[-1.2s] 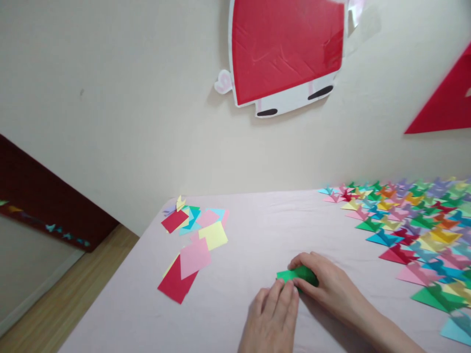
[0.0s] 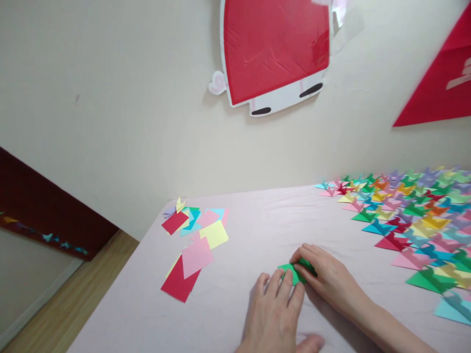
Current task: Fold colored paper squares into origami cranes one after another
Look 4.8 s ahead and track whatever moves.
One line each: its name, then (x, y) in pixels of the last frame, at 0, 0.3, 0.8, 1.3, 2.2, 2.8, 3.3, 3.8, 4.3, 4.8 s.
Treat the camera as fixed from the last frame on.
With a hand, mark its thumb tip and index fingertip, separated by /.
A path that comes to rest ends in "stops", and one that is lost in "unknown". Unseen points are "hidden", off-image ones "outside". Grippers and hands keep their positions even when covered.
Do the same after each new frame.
green origami paper: (294, 273) (297, 272) (295, 272) (295, 274) (298, 276) (305, 272) (308, 274) (311, 278) stops
left hand: (327, 345)/(302, 285) (323, 339)/(303, 288) (310, 324)/(302, 304) (311, 327)/(301, 304) (296, 315)/(292, 311) (280, 256)/(289, 240) (299, 272)/(317, 262) (310, 276)/(320, 268) (306, 279)/(314, 270) (305, 288)/(314, 279)
right hand: (299, 266)/(295, 269) (304, 276)/(294, 268) (304, 278)/(294, 265) (322, 277)/(299, 261) (315, 281)/(301, 260) (324, 288)/(305, 264) (328, 258)/(322, 247) (329, 267)/(318, 253) (330, 275)/(314, 261) (316, 279)/(305, 269)

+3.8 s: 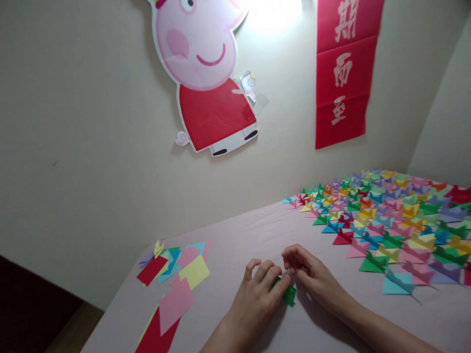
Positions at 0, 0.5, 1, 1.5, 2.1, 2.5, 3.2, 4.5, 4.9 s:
green origami paper: (284, 291) (281, 290) (280, 289) (272, 291) (266, 283) stops
left hand: (284, 289)/(291, 278) (281, 293)/(286, 282) (276, 301)/(284, 290) (266, 307)/(269, 313) (284, 331)/(271, 293) (261, 307)/(270, 291) (270, 309)/(271, 292) (294, 335)/(272, 295) (286, 329)/(272, 298)
right hand: (296, 274)/(285, 263) (300, 282)/(283, 272) (287, 289)/(274, 281) (289, 294)/(280, 295) (270, 272)/(275, 278) (270, 271)/(274, 278) (270, 270)/(274, 278) (273, 284)/(265, 277) (289, 285)/(268, 273)

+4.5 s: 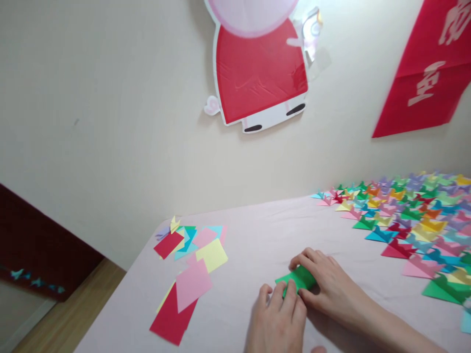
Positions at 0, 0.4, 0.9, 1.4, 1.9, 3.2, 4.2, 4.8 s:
green origami paper: (296, 281) (296, 282) (300, 281) (296, 284) (297, 284) (292, 278) (290, 266) (295, 274)
left hand: (328, 347)/(299, 296) (317, 338)/(299, 299) (321, 340)/(305, 301) (295, 326)/(295, 320) (290, 308)/(287, 274) (280, 259)/(271, 250) (295, 270)/(291, 260) (293, 270)/(296, 273)
right hand: (302, 286)/(293, 276) (323, 291)/(296, 272) (313, 285)/(298, 272) (314, 287)/(298, 273) (328, 293)/(297, 267) (305, 277)/(291, 258) (305, 266)/(308, 272) (305, 269)/(307, 276)

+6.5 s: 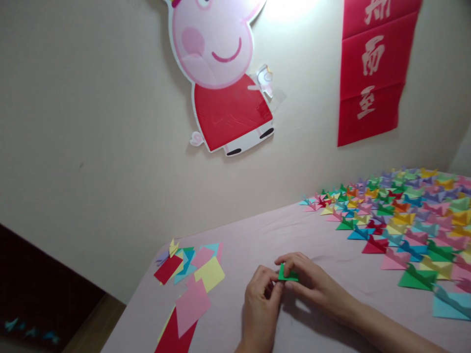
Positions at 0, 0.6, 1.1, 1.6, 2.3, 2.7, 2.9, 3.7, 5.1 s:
green origami paper: (285, 276) (288, 287) (283, 278) (295, 296) (297, 291) stops
left hand: (280, 282)/(286, 290) (280, 280)/(282, 289) (286, 279)/(288, 286) (282, 300)/(295, 292) (291, 324)/(301, 314) (286, 319)/(300, 308) (286, 318)/(300, 307) (290, 319)/(300, 310) (292, 322)/(306, 306)
right hand: (285, 283)/(285, 280) (286, 283)/(286, 282) (284, 272)/(290, 279) (291, 276)/(291, 279) (313, 292)/(295, 281) (302, 289)/(303, 298) (301, 288)/(304, 296) (293, 282)/(301, 290) (299, 288)/(294, 282)

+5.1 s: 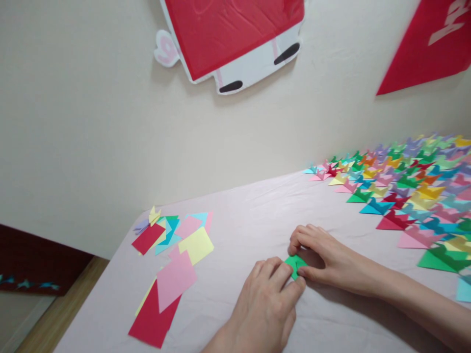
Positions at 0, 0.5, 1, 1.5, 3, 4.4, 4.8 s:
green origami paper: (296, 268) (296, 267) (295, 268) (289, 271) (289, 275) stops
left hand: (291, 302)/(308, 286) (290, 303)/(306, 296) (288, 306)/(306, 295) (289, 293)/(295, 277) (279, 275)/(283, 282) (279, 279)/(286, 274) (280, 279)/(287, 274)
right hand: (301, 265)/(296, 260) (304, 262)/(294, 256) (311, 254)/(297, 251) (298, 272)/(298, 271) (293, 268)/(298, 274) (296, 273)/(293, 273) (299, 269)/(291, 270)

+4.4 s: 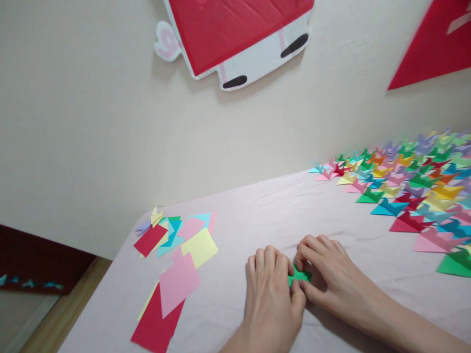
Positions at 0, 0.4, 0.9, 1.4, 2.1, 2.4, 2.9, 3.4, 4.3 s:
left hand: (287, 284)/(295, 279) (287, 283)/(295, 278) (293, 282)/(296, 278) (284, 291)/(295, 274) (291, 288)/(298, 268) (296, 283)/(306, 282) (277, 295)/(300, 281) (290, 305)/(297, 296) (291, 310)/(301, 296)
right hand: (305, 278)/(302, 277) (308, 273)/(300, 275) (305, 273)/(300, 274) (313, 275)/(300, 274) (310, 283)/(301, 271) (302, 277)/(303, 279) (310, 269)/(301, 282) (298, 279)/(304, 290) (296, 271)/(300, 283)

